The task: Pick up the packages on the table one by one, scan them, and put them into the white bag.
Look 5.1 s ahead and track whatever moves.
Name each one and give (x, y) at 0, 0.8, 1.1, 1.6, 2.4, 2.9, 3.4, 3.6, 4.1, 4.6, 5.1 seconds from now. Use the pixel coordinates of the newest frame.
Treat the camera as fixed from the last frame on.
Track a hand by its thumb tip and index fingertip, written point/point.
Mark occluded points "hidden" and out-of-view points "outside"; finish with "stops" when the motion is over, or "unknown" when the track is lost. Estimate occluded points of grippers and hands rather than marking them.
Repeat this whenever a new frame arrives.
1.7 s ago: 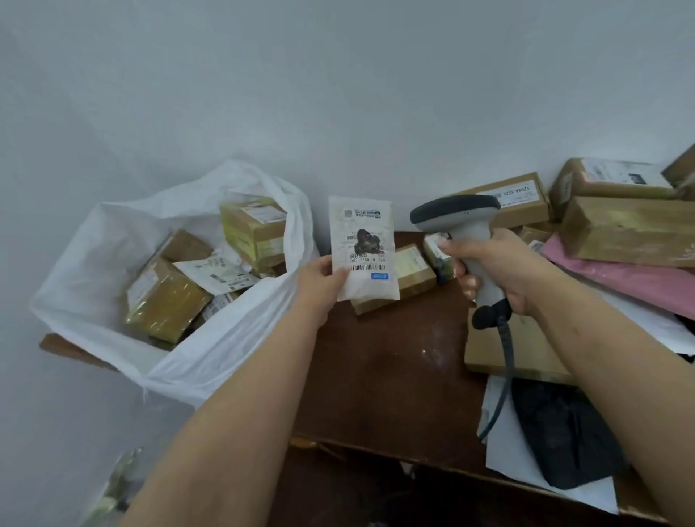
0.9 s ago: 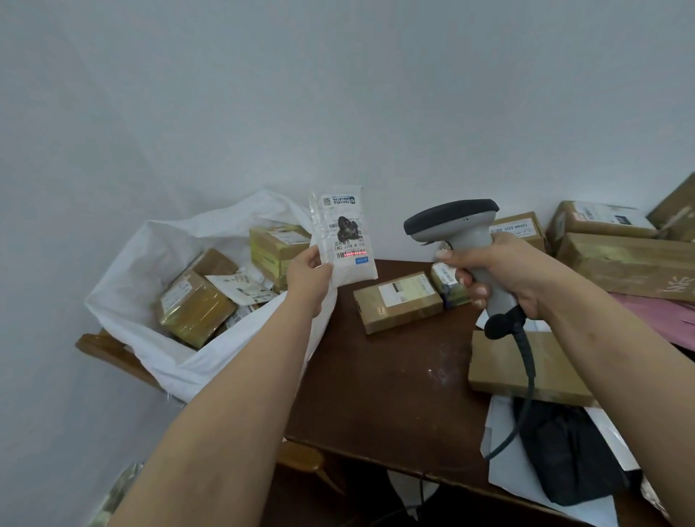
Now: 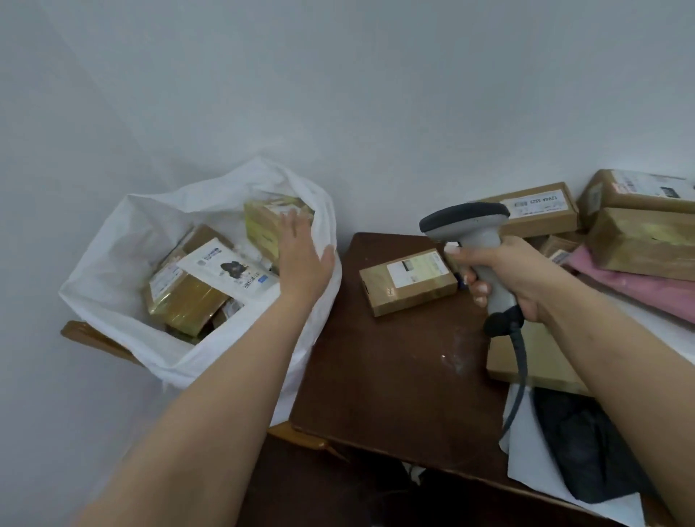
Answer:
gray barcode scanner: (482, 250) (492, 276) (493, 293) (507, 279) (567, 211) (554, 209) (506, 226) (557, 245) outside outside (546, 293)
brown box with yellow-white label: (407, 281) (409, 312) (406, 333) (412, 333) (394, 244) (384, 240) (211, 243) (240, 261) stops
flat brown box with 010 label: (540, 356) (540, 356) (540, 356) (540, 356) (540, 356) (540, 356) (540, 356) (540, 356) (569, 352) (556, 347) (421, 358)
left hand: (327, 246)/(300, 213) (414, 331)/(392, 320) (412, 358)/(358, 326) (396, 344)/(377, 334) (398, 281)/(364, 269) (380, 274)/(351, 265) (261, 223)/(232, 230) (364, 245)/(349, 227) (546, 397)/(558, 319) (557, 381)/(534, 305) (404, 337)/(402, 352)
right hand: (443, 250)/(453, 255) (463, 273)/(470, 278) (462, 291)/(470, 296) (474, 278)/(481, 283) (515, 203)/(525, 213) (506, 199)/(515, 209) (465, 209)/(474, 221) (525, 219)/(524, 239) (687, 307)/(691, 332) (663, 299)/(660, 315) (509, 277)/(515, 293)

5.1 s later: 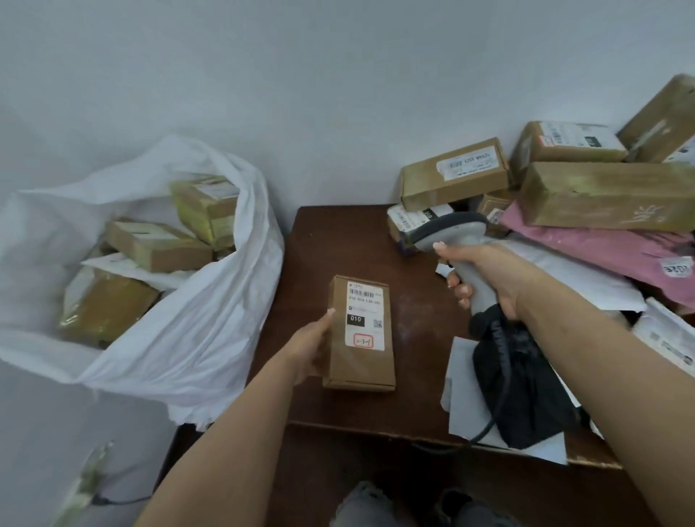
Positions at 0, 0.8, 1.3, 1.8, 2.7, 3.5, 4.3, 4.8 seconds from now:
gray barcode scanner: (465, 259) (430, 261) (435, 244) (361, 211) (534, 200) (538, 198) (492, 160) (416, 161)
flat brown box with 010 label: (361, 332) (349, 301) (343, 283) (196, 181) (166, 234) stops
taped brown box with 12V4A label: (454, 174) (454, 174) (454, 174) (454, 174) (456, 167) (468, 168) (341, 152) (265, 157)
left hand: (340, 314)/(343, 329) (331, 328)/(316, 315) (324, 313)/(307, 298) (170, 220)/(142, 211) (434, 204)/(415, 175) (437, 162)/(412, 167) (314, 160)/(284, 143) (237, 171)/(206, 155)
right hand: (428, 245)/(437, 261) (392, 262)/(404, 267) (393, 247)/(404, 254) (318, 209)/(333, 215) (500, 196)/(506, 206) (508, 191)/(511, 200) (445, 150)/(453, 163) (363, 157)/(379, 168)

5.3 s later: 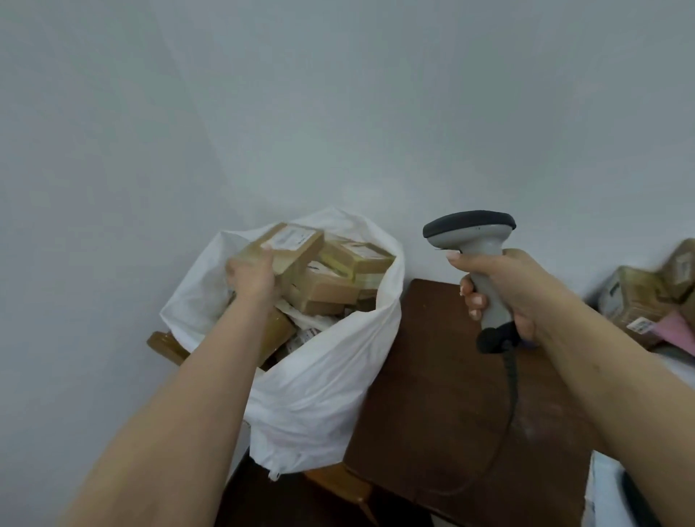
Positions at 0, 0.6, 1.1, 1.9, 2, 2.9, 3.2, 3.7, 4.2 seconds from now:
gray barcode scanner: (483, 263) outside outside outside outside (679, 313) (692, 303) outside (648, 280)
taped brown box with 12V4A label: (282, 252) (242, 290) stops
long brown taped box: outside outside outside outside outside (511, 307) (499, 302) (491, 297) (475, 283)
left hand: (269, 244)/(230, 257) (538, 285)/(517, 253) outside outside outside (462, 282)/(451, 290) (455, 271)/(440, 274) (447, 267)/(433, 272) (424, 261)/(408, 266)
right hand: (445, 255)/(453, 265) (681, 329)/(691, 342) outside outside outside (624, 302)/(632, 316) (633, 300)/(651, 315) (642, 299)/(654, 306) (594, 281)/(608, 289)

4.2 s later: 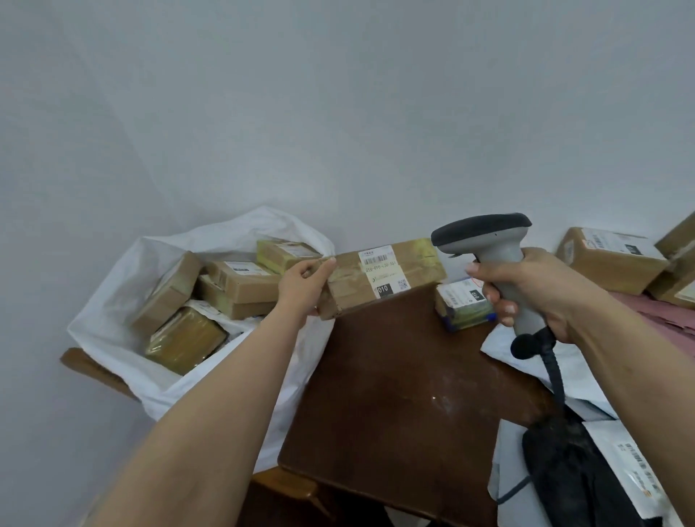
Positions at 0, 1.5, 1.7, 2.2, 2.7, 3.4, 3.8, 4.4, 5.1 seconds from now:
gray barcode scanner: (502, 265) (327, 254) (344, 267) (343, 282) (460, 362) outside outside (678, 383) (588, 351)
long brown taped box: (381, 276) (233, 323) (232, 317) (245, 315) stops
pink plastic mailer: (662, 317) (662, 317) (662, 317) (662, 317) (662, 317) (662, 317) (673, 324) (523, 347) (439, 321)
large white woven bag: (206, 321) (212, 322) (219, 324) (220, 332) (236, 328) stops
white padded envelope: (608, 377) (608, 377) (608, 377) (608, 377) (608, 377) (608, 377) (608, 377) (477, 383) (486, 394)
left hand: (335, 257)/(324, 264) (214, 334)/(213, 336) (201, 343)/(189, 345) (147, 379)/(154, 373) (404, 298)/(398, 285) (623, 380)/(614, 352) (635, 364)/(620, 324) (478, 321)/(455, 303) (400, 327)/(411, 313)
right hand: (462, 268)/(475, 275) (307, 268)/(318, 263) (322, 281)/(336, 275) (320, 291)/(332, 291) (430, 350)/(430, 358) outside outside (635, 362)/(630, 366) (554, 333)/(553, 340)

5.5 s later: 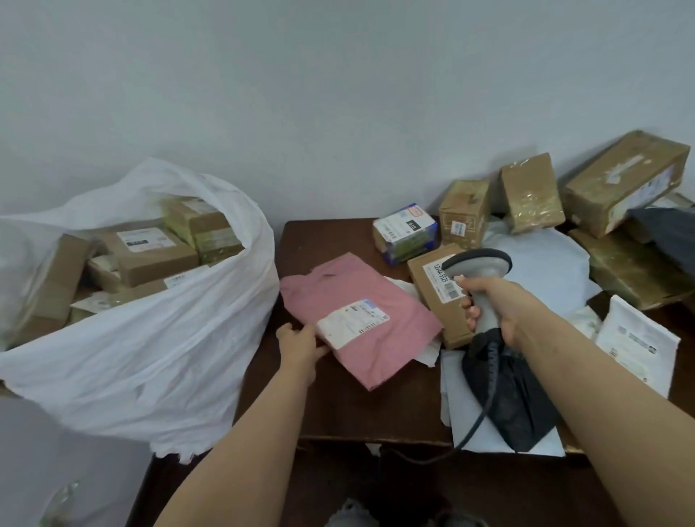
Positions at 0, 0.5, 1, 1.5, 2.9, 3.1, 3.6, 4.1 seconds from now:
gray barcode scanner: (482, 289) (475, 286) (459, 278) (451, 302) (464, 159) (464, 151) (449, 150) (310, 175)
pink plastic mailer: (361, 318) (355, 281) (353, 321) (356, 324) (291, 162) (285, 161) (281, 160) (21, 176)
left hand: (320, 329)/(296, 323) (331, 304)/(322, 296) (369, 353)/(368, 376) (349, 347)/(279, 346) (274, 184)/(243, 178) (266, 183)/(235, 178) (256, 184)/(223, 180) outside
right hand: (449, 283)/(446, 289) (443, 281)/(449, 291) (426, 270)/(437, 283) (420, 301)/(430, 308) (416, 163)/(425, 168) (413, 154)/(423, 160) (398, 147)/(410, 154) (259, 167)/(278, 182)

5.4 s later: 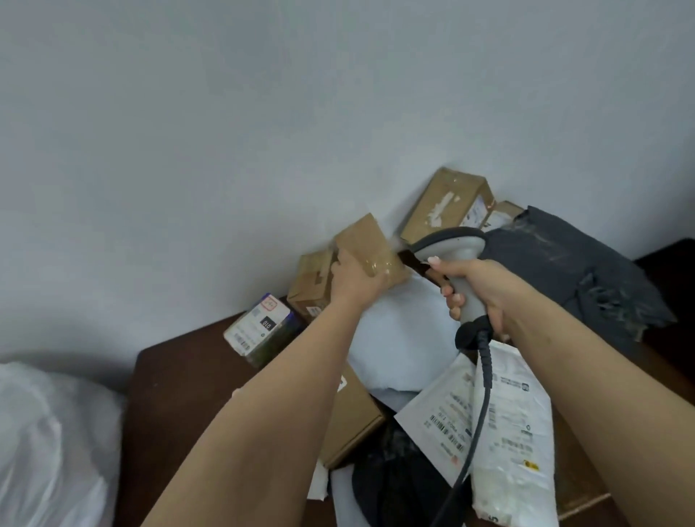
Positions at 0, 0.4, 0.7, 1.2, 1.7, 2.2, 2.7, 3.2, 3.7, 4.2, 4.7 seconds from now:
gray barcode scanner: (460, 272) (468, 270) (455, 263) (292, 338) (185, 444) (187, 448) (22, 469) (119, 439) (369, 324) (399, 294) (327, 333)
small brown box with 010 label and red stamp: (370, 250) (371, 241) (361, 242) (209, 349) (132, 423) (140, 413) outside outside stops
small taped brown box with white lettering: (313, 283) (313, 283) (313, 283) (313, 283) (313, 283) (313, 283) (313, 283) (313, 283) (313, 283) (324, 284) (239, 342)
left hand: (389, 269)/(345, 251) (407, 257)/(342, 251) (377, 266)/(328, 250) (213, 378)/(183, 349) (129, 460)/(101, 419) (134, 458)/(104, 417) outside outside (276, 308)/(253, 289) (330, 287)/(300, 287) (212, 356)/(199, 342)
right hand: (424, 262)/(424, 273) (436, 260)/(439, 271) (424, 253)/(426, 265) (247, 338)/(265, 349) (110, 462)/(151, 445) (113, 460)/(149, 446) outside (61, 431)/(97, 445) (336, 311)/(346, 326) (371, 287)/(380, 296) (292, 328)/(305, 341)

